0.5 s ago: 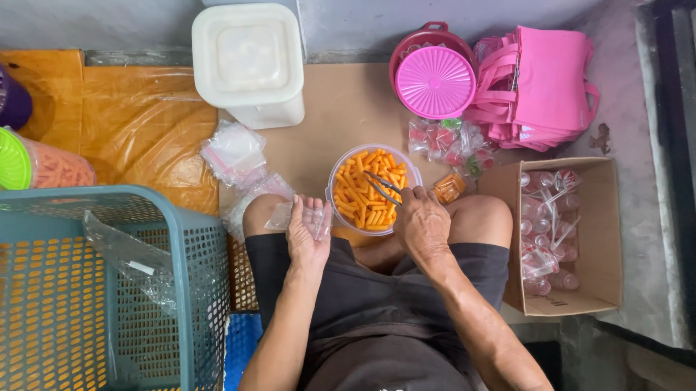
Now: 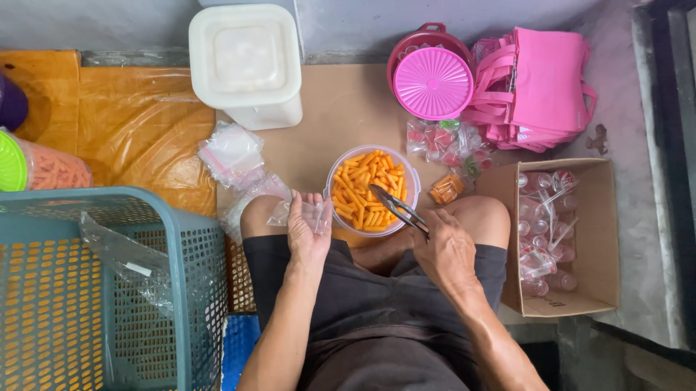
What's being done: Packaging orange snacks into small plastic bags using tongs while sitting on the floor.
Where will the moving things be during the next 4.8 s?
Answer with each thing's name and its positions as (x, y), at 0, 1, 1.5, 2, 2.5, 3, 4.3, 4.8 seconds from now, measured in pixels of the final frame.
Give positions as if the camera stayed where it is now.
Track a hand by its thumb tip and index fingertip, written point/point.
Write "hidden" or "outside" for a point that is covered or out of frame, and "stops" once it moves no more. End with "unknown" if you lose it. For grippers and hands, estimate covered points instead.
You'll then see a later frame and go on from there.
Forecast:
metal tongs: (400, 210) (393, 222) (398, 239) (373, 244) (392, 206) (396, 201) (370, 239) (371, 243)
small clear plastic bag: (302, 216) (305, 218) (311, 215) (319, 219) (305, 218) (307, 216) (332, 221) (330, 219)
orange snack stick: hidden hidden (358, 223) (322, 216) (291, 210) (293, 208) (319, 210) (319, 207)
left hand: (293, 188)/(303, 194) (301, 193)/(311, 198) (303, 189)/(314, 192) (316, 196)/(325, 200) (303, 195)/(310, 194) (305, 194)/(312, 193) (338, 202)/(340, 197) (328, 204)/(336, 198)
right hand: (412, 232)/(418, 218) (411, 239)/(413, 234) (412, 260)/(414, 239) (385, 270)/(392, 238) (410, 225)/(410, 211) (410, 223)/(414, 210) (380, 258)/(383, 238) (377, 264)/(383, 241)

